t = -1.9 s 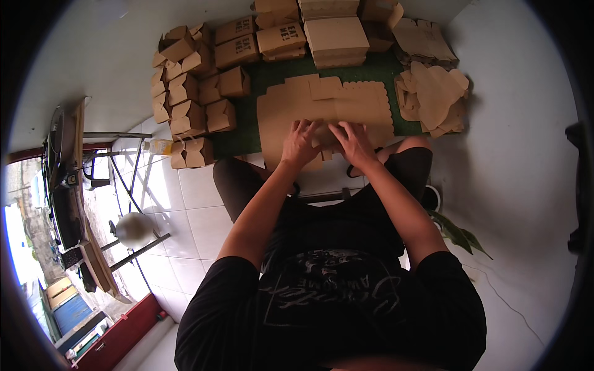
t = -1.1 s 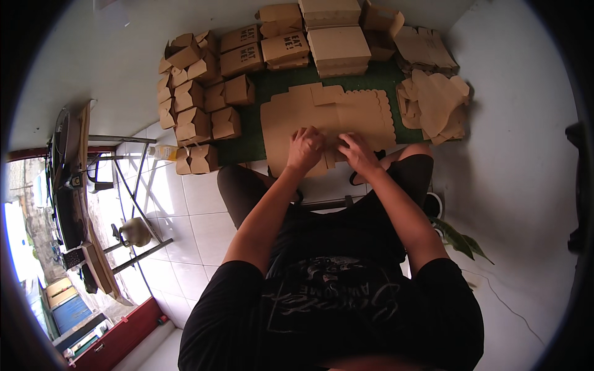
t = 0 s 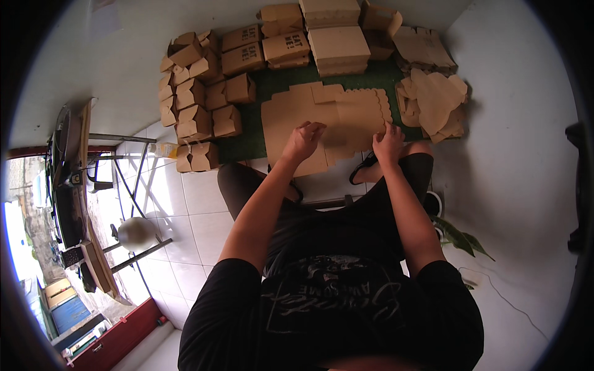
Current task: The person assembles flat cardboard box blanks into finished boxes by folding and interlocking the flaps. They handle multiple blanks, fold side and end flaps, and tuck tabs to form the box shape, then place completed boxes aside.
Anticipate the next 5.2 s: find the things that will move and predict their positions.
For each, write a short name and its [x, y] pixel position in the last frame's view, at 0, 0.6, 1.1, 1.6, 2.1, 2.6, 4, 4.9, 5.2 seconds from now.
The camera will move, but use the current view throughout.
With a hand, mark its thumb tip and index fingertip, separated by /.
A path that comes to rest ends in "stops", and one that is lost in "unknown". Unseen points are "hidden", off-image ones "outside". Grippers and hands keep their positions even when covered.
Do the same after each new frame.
left hand: [323, 131]/[325, 127] [328, 146]/[331, 129] [327, 149]/[333, 124] [348, 131]/[352, 112] [365, 135]/[366, 108] [370, 141]/[367, 110] [363, 127]/[362, 106] [366, 120]/[362, 99] [365, 119]/[362, 98]
right hand: [379, 132]/[386, 120] [370, 131]/[386, 120] [365, 123]/[384, 117] [369, 117]/[377, 109] [375, 114]/[374, 104] [380, 108]/[375, 100] [380, 141]/[372, 123] [373, 160]/[369, 137] [375, 158]/[370, 139]

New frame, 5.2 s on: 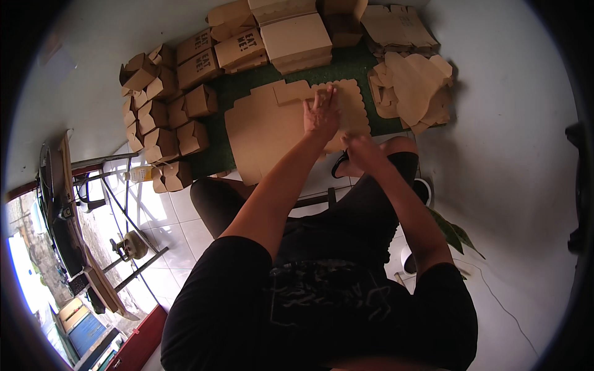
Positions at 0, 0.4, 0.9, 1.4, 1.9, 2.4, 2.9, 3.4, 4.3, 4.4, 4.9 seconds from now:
left hand: [338, 112]/[333, 89] [338, 112]/[334, 89] [339, 112]/[334, 89] [338, 112]/[334, 89] [335, 109]/[332, 83] [340, 112]/[338, 93] [330, 118]/[330, 98] [302, 138]/[301, 119] [294, 138]/[284, 114] [285, 140]/[273, 118] [304, 157]/[294, 124]
right hand: [351, 153]/[346, 133] [351, 113]/[339, 91] [352, 134]/[346, 114] [351, 152]/[351, 133] [356, 147]/[358, 140] [344, 113]/[350, 107] [350, 111]/[354, 112] [351, 116]/[353, 99] [331, 109]/[331, 84] [335, 108]/[340, 84] [357, 119]/[363, 117]

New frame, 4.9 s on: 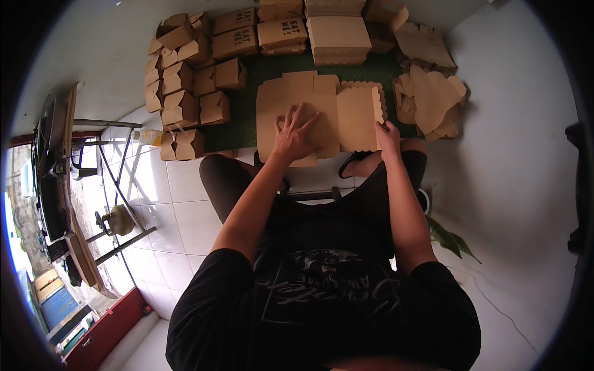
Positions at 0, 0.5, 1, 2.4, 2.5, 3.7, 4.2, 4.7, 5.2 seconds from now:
flat brown cardboard box blank with scalloped edge: [321, 117] [321, 117] [321, 116] [321, 114] [322, 114] [292, 117] [286, 120] stops
left hand: [322, 148]/[317, 115] [321, 145]/[317, 100] [321, 140]/[315, 97] [317, 145]/[315, 92] [317, 145]/[316, 90] [279, 115]/[283, 109] [254, 119]/[248, 101] [304, 121]/[306, 102] [304, 123]/[307, 102]
right hand: [375, 122]/[379, 121] [380, 123]/[368, 118] [379, 130]/[360, 122] [334, 138]/[331, 132] [334, 138]/[331, 131] [303, 147]/[301, 115] [293, 149]/[296, 118] [317, 138]/[314, 120] [312, 115]/[310, 97]

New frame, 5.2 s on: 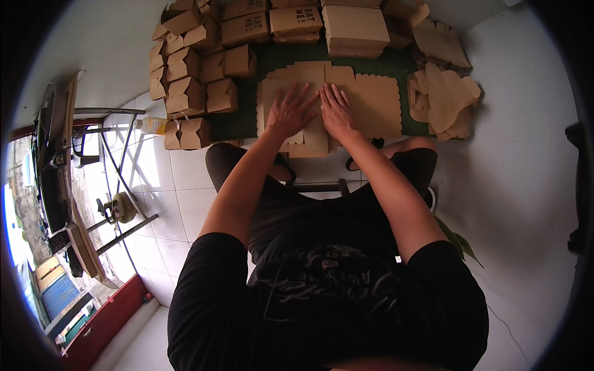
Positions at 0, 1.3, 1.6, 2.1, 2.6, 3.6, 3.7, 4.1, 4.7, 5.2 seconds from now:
flat brown cardboard box blank with scalloped edge: [295, 109] [297, 109] [297, 109] [297, 108] [299, 108] [300, 104] [305, 102] [335, 106] stops
right hand: [323, 106]/[322, 87] [326, 105]/[325, 84] [322, 108]/[325, 86] [326, 127]/[329, 106] [335, 138]/[337, 136] [315, 129]/[312, 109] [325, 124]/[326, 110] [368, 131]/[364, 129] [341, 128]/[344, 122] [329, 115]/[338, 85]

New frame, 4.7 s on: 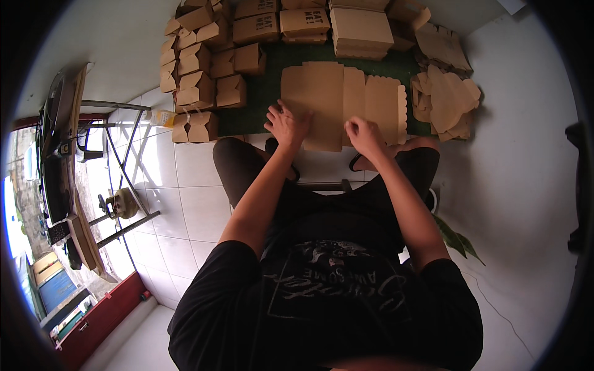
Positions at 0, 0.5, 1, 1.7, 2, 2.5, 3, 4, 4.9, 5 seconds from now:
left hand: [310, 115]/[278, 100] [310, 117]/[280, 100] [300, 118]/[279, 101] [301, 132]/[277, 115] [300, 138]/[277, 123] [291, 139]/[275, 126] [292, 113]/[279, 108] [316, 102]/[313, 81] [317, 111]/[317, 89] [311, 113]/[311, 90]
right hand: [346, 127]/[348, 121] [335, 114]/[344, 85] unknown

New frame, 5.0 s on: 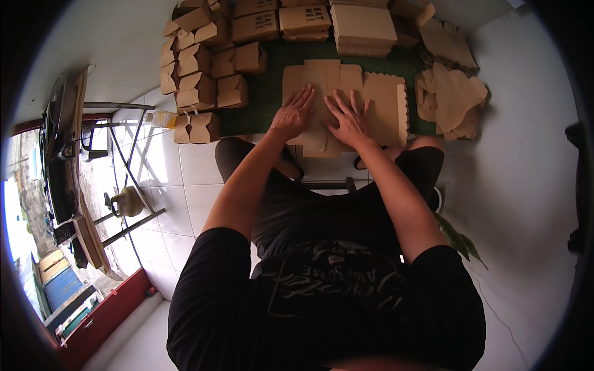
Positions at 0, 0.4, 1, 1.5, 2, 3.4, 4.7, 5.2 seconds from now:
left hand: [314, 112]/[314, 89] [306, 135]/[309, 113] [310, 119]/[307, 99] [309, 110]/[306, 89] [310, 144]/[309, 125] [297, 99]/[291, 63] [283, 106]/[290, 96] [296, 107]/[291, 87]
right hand: [324, 122]/[326, 98] [323, 123]/[325, 98] [324, 122]/[325, 98] [323, 123]/[325, 98] [324, 123]/[325, 98] [318, 96]/[312, 79] [311, 99]/[302, 92] [306, 99]/[298, 92]

